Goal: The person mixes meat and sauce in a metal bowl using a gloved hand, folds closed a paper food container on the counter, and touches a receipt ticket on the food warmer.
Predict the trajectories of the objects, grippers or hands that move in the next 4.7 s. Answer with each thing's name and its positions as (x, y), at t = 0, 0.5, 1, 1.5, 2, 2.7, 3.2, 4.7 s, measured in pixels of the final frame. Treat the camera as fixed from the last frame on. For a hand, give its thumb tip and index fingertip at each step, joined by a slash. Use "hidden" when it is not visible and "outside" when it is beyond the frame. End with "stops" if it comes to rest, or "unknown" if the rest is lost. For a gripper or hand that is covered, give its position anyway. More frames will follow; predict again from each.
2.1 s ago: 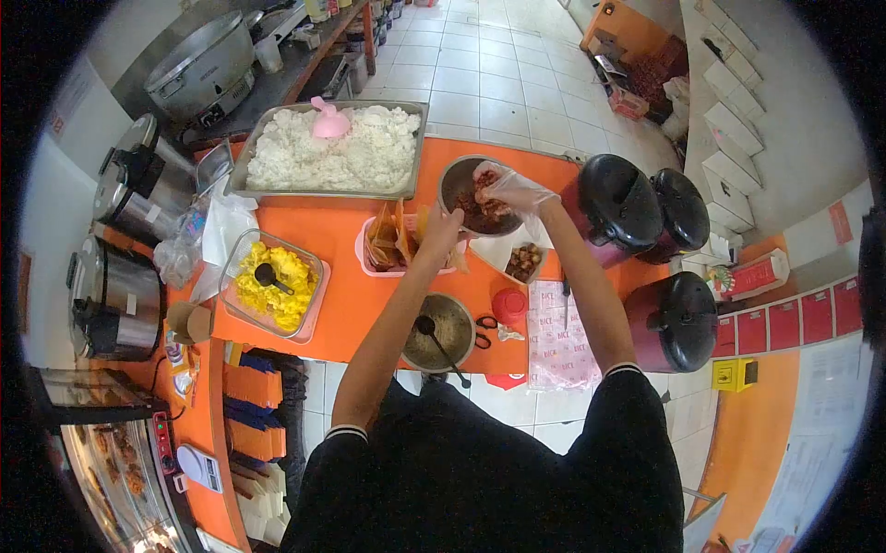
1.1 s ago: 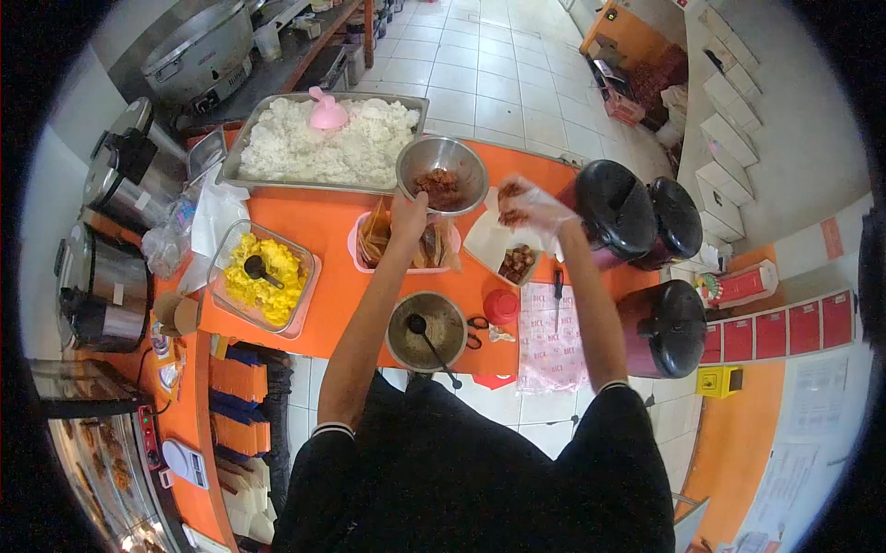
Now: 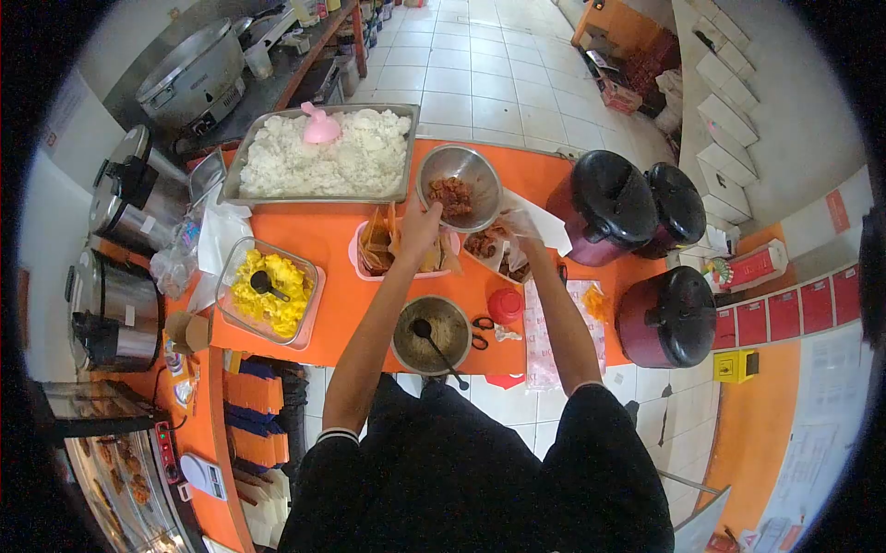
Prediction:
steel mixing bowl: (458, 187) (481, 195) (481, 198) (472, 198) (455, 192) (452, 191) (459, 195) (474, 194)
left hand: (437, 204)/(428, 185) (458, 212)/(455, 196) (459, 214)/(456, 199) (456, 211)/(448, 193) (439, 205)/(429, 187) (436, 205)/(427, 188) (443, 206)/(436, 189) (457, 214)/(441, 176)
right hand: (494, 218)/(494, 217) (472, 206)/(470, 195) (469, 211)/(460, 205) (469, 214)/(465, 210) (499, 218)/(500, 215) (494, 224)/(497, 225) (497, 223)/(497, 225) (495, 227)/(491, 227)

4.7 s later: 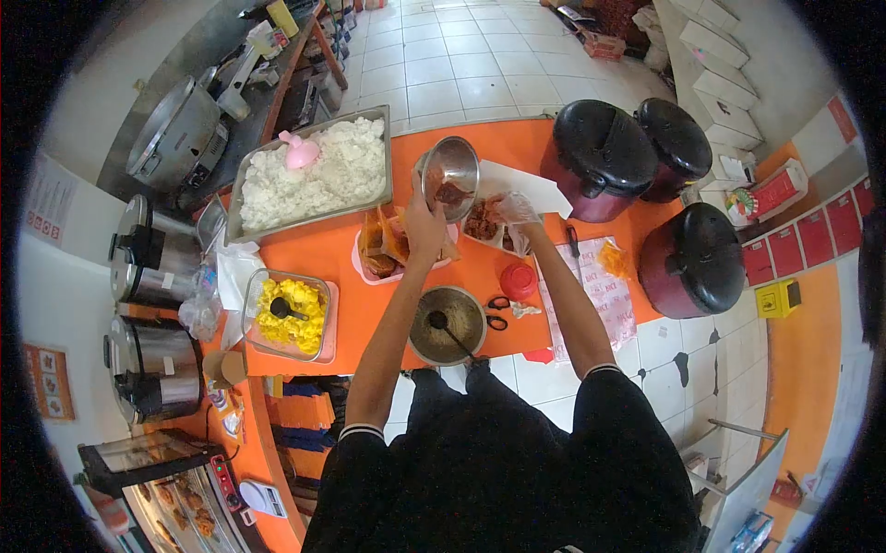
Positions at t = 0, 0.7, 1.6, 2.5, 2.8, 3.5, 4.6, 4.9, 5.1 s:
steel mixing bowl: (448, 178) (471, 182) (474, 182) (470, 196) (461, 193) (452, 176) (373, 243) (377, 240) (376, 236)
left hand: (438, 202)/(411, 169) (462, 218)/(450, 177) (465, 228)/(462, 187) (464, 230)/(446, 194) (454, 230)/(426, 199) (442, 208)/(416, 186) (345, 286)/(344, 271) (346, 279)/(348, 265) (345, 272)/(346, 259)
right hand: (489, 204)/(485, 205) (499, 199)/(487, 196) (493, 191)/(490, 189) (492, 189)/(493, 187) (494, 193)/(492, 193) (485, 159)/(480, 160) (396, 188)/(385, 187) (402, 231)/(393, 223) (406, 253)/(394, 245)

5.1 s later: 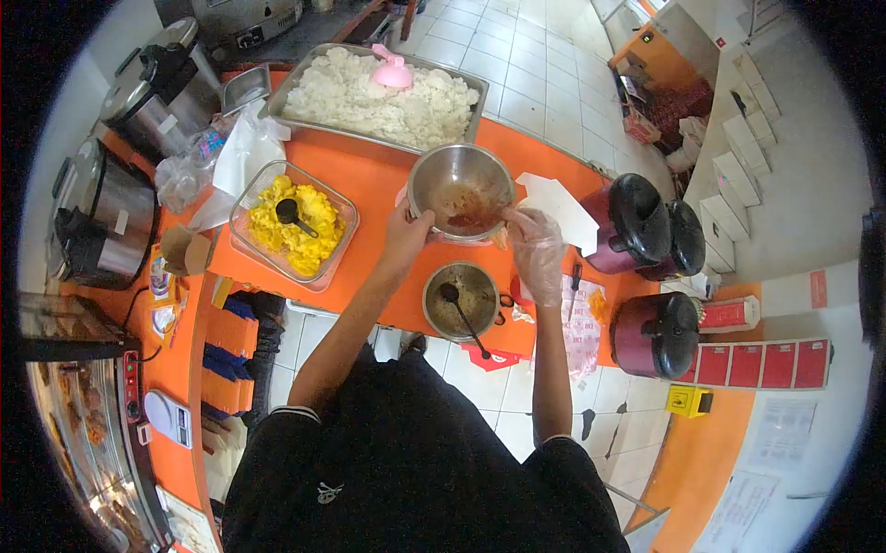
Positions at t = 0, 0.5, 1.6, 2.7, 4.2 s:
steel mixing bowl: (461, 192) (401, 204) (374, 274) stops
left hand: (433, 210)/(430, 197) (366, 232)/(363, 215) (353, 300)/(344, 279) (351, 230)/(352, 205) (356, 266)/(359, 263)
right hand: (514, 224)/(510, 212) (476, 190)/(467, 183) (394, 273)/(389, 275) (407, 283)/(391, 274) (360, 289)/(360, 274)

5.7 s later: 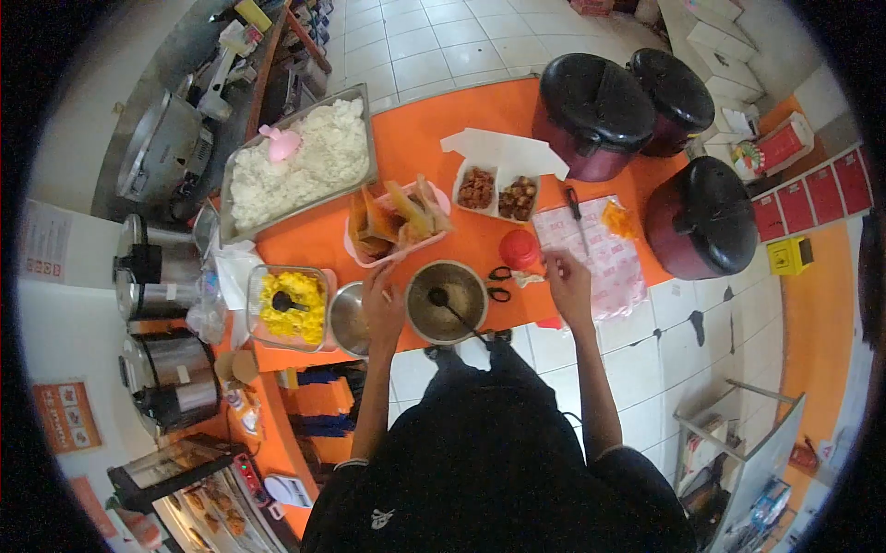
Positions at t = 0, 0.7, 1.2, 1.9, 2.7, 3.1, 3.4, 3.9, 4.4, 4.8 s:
white two-compartment paper food box: (497, 194) (496, 193) (493, 186) (513, 169) (297, 498) outside outside outside outside outside
left hand: (395, 286)/(398, 265) (473, 169)/(462, 174) (459, 159)/(453, 164) (490, 134)/(485, 132) (272, 519)/(275, 503) outside outside outside outside outside
right hand: (549, 261)/(543, 256) (531, 189)/(533, 191) (536, 166)/(532, 172) (524, 186)/(514, 186) (285, 489)/(282, 476) outside outside outside outside outside

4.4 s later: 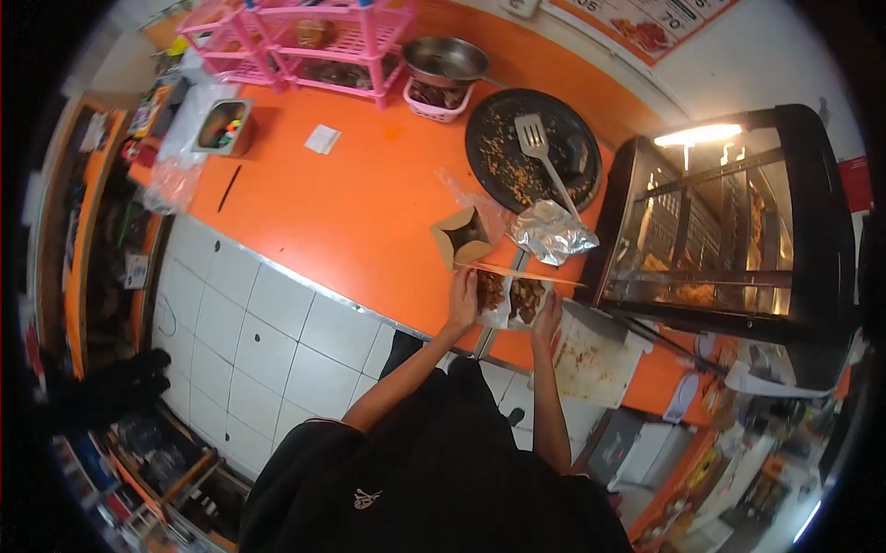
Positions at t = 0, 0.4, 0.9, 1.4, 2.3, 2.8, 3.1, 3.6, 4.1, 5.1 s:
white two-compartment paper food box: (507, 297) (460, 273) (448, 265) stops
left hand: (473, 274)/(477, 269) (421, 247)/(427, 240) (392, 241)/(397, 235) (376, 379)/(380, 382) (416, 356)/(402, 362) (440, 408)/(433, 399) (459, 420)/(453, 407) (478, 448)/(472, 434) (476, 451)/(474, 440) (464, 411)/(465, 403)
right hand: (556, 294)/(553, 289) (507, 267)/(507, 263) (506, 308)/(506, 298) (468, 439)/(465, 438) (506, 441)/(505, 445) (697, 416)/(697, 411) (797, 423)/(797, 417) (826, 401)/(828, 394) (819, 392)/(819, 379) (792, 441)/(796, 430)

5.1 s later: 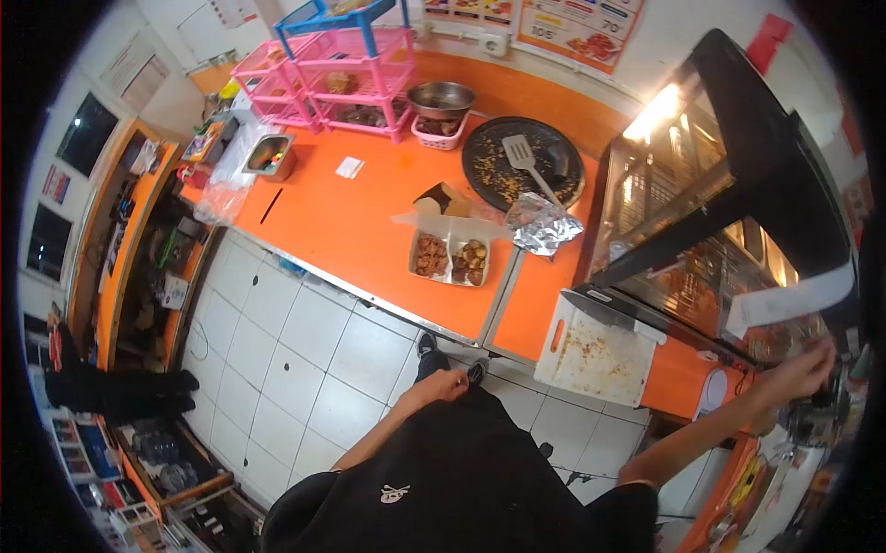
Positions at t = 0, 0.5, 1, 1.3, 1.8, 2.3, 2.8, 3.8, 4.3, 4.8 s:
brown paper food container: (440, 202) (440, 202) (421, 198) (365, 206) (344, 218) (346, 224) (345, 234) (342, 242) stops
left hand: (464, 388)/(465, 382) (381, 203)/(377, 198) (411, 184)/(411, 181) (357, 198)/(362, 189) (322, 227)/(333, 206) (321, 217)/(334, 212) (310, 216)/(328, 220) (322, 217)/(341, 218) (327, 220)/(347, 224) (327, 224)/(345, 224)
right hand: (823, 342)/(825, 332) (462, 183)/(466, 180) (427, 194)/(441, 191) (370, 201)/(384, 200) (357, 200)/(365, 202) (347, 249)/(376, 221) (341, 268)/(363, 232) stops

